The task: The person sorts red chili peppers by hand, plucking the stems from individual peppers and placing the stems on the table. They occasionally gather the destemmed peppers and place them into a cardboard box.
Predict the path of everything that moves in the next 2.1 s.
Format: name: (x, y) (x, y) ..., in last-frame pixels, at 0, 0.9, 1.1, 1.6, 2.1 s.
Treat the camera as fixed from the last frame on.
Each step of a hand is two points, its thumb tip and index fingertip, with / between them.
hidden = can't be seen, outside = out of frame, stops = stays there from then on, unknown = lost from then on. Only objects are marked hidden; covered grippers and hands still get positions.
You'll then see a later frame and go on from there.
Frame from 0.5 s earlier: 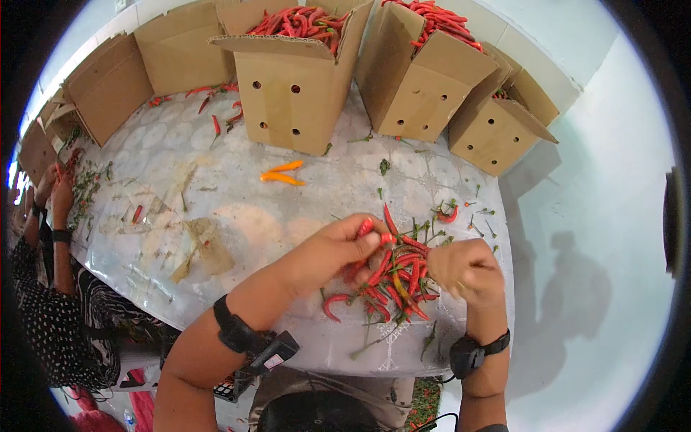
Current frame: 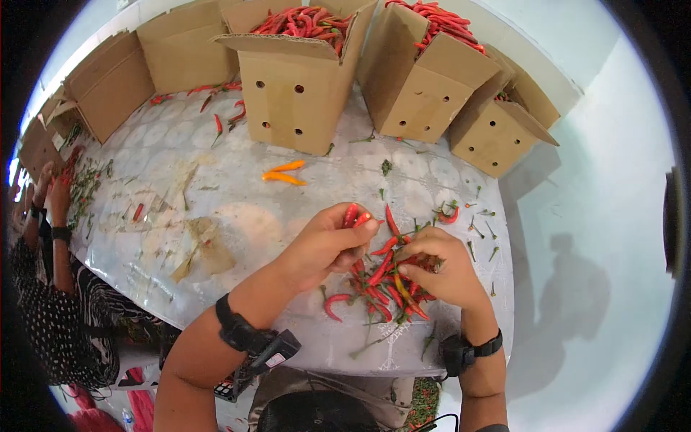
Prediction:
bunch of destemmed red chilies: (355, 218) (361, 222) (373, 240) (382, 252) (380, 250)
red chili pepper: (381, 269) (392, 259) (390, 258) (399, 266) (399, 263)
left hand: (373, 223)/(368, 228) (381, 228)/(383, 232) (392, 248)/(396, 247) (395, 264)/(398, 267) (393, 263)/(397, 267)
right hand: (402, 273)/(406, 259) (417, 252)/(421, 240) (410, 248)/(415, 243) (410, 255)/(412, 258) (422, 248)/(414, 255)

